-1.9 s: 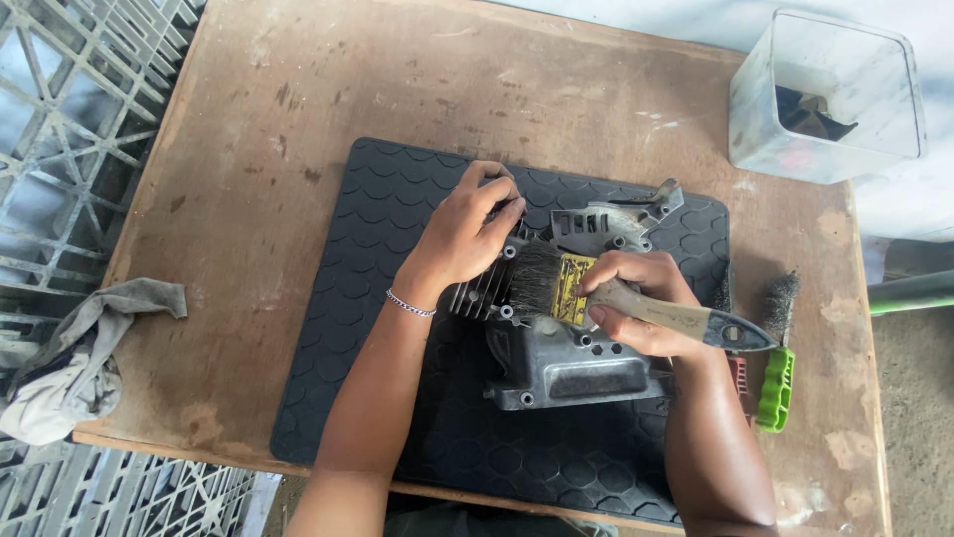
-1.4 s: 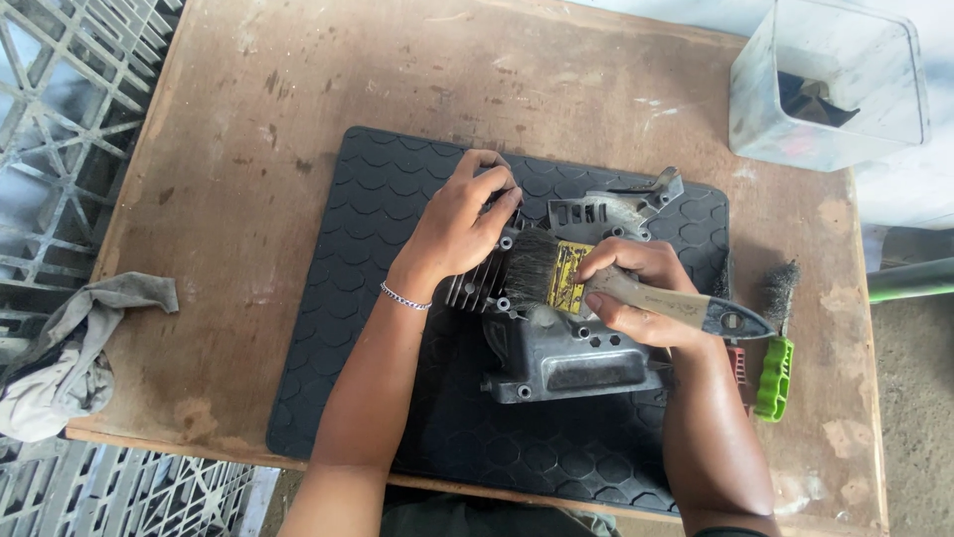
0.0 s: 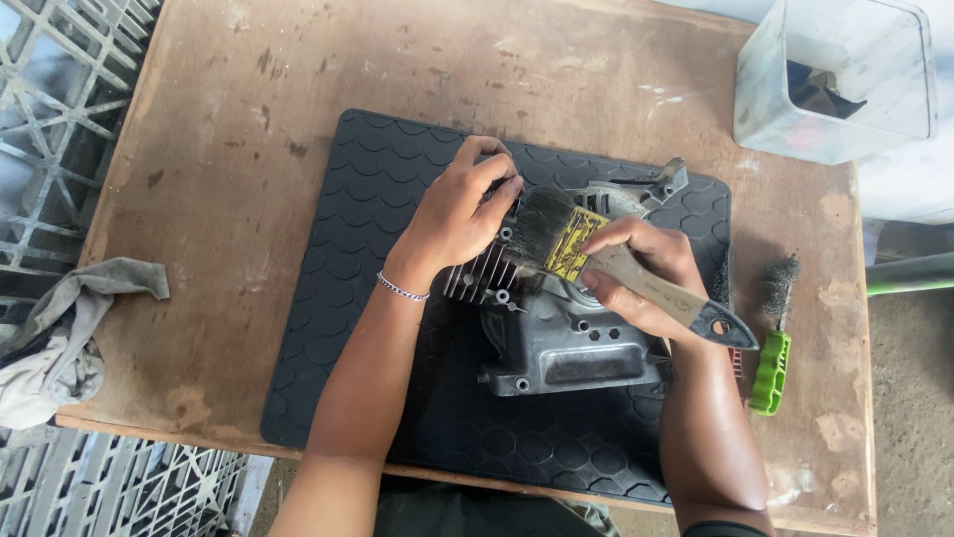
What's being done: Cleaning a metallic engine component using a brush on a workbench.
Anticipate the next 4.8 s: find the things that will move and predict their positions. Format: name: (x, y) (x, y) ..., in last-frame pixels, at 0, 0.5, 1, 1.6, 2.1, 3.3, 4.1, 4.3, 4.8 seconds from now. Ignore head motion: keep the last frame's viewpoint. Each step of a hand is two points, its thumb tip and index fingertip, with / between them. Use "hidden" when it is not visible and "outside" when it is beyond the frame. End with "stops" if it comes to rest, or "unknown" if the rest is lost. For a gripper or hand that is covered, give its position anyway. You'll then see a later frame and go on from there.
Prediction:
wide paintbrush with yellow ferrule: (614, 264) (615, 292) (613, 269) (614, 261) (613, 284) (611, 285) (618, 254) (621, 247) (610, 271)
right hand: (586, 276)/(587, 255) (571, 327)/(569, 288) (569, 292)/(576, 254) (573, 278)/(585, 240) (578, 303)/(577, 275) (590, 307)/(587, 278) (589, 268)/(597, 239) (592, 261)/(607, 229) (580, 295)/(591, 257)

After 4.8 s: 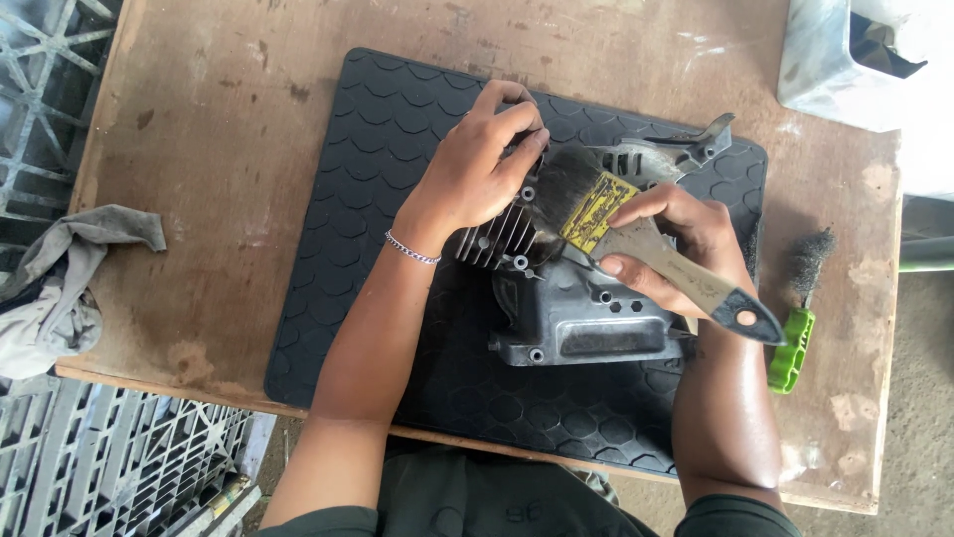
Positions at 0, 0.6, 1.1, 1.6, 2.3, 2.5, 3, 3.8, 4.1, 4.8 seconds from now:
wide paintbrush with yellow ferrule: (641, 243) (646, 228) (660, 206) (641, 238) (648, 243) (649, 226) (642, 226) (643, 242) (644, 230) (634, 241)
right hand: (605, 268)/(621, 227) (617, 244)/(626, 215) (620, 216)/(648, 186) (603, 262)/(625, 222) (619, 259)/(626, 236) (620, 238)/(630, 214) (607, 245)/(629, 214) (604, 261)/(617, 239) (602, 252)/(625, 222) (598, 268)/(618, 234)

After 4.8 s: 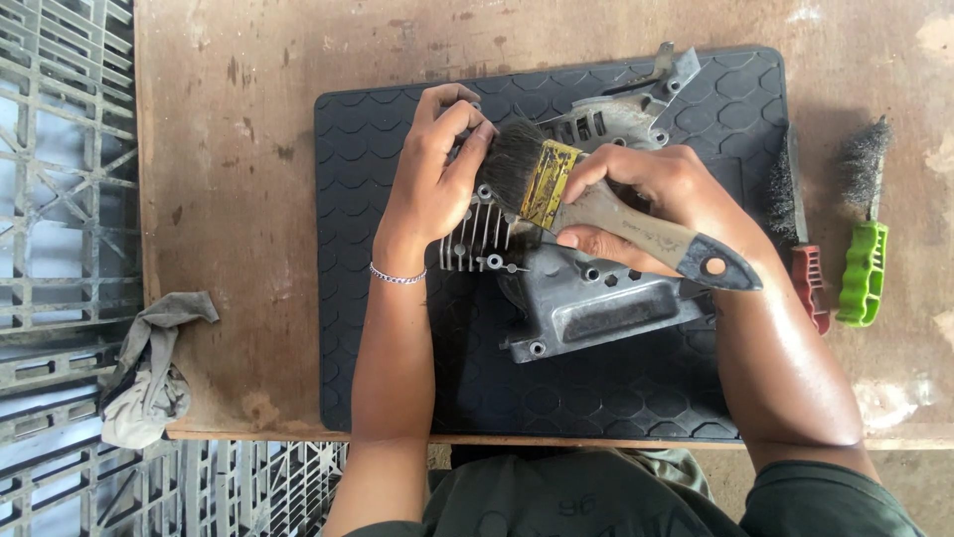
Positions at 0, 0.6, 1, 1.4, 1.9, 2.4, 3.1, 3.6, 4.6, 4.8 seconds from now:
wide paintbrush with yellow ferrule: (599, 209) (618, 239) (609, 203) (610, 180) (609, 236) (604, 215) (596, 202) (600, 225) (607, 215) (604, 207)
right hand: (572, 247)/(577, 208) (593, 273)/(591, 251) (577, 232)/(580, 203) (572, 211)/(589, 171) (581, 267)/(579, 242) (569, 251)/(575, 220) (553, 223)/(562, 190) (567, 246)/(569, 223) (573, 240)/(572, 231) (568, 231)/(568, 209)

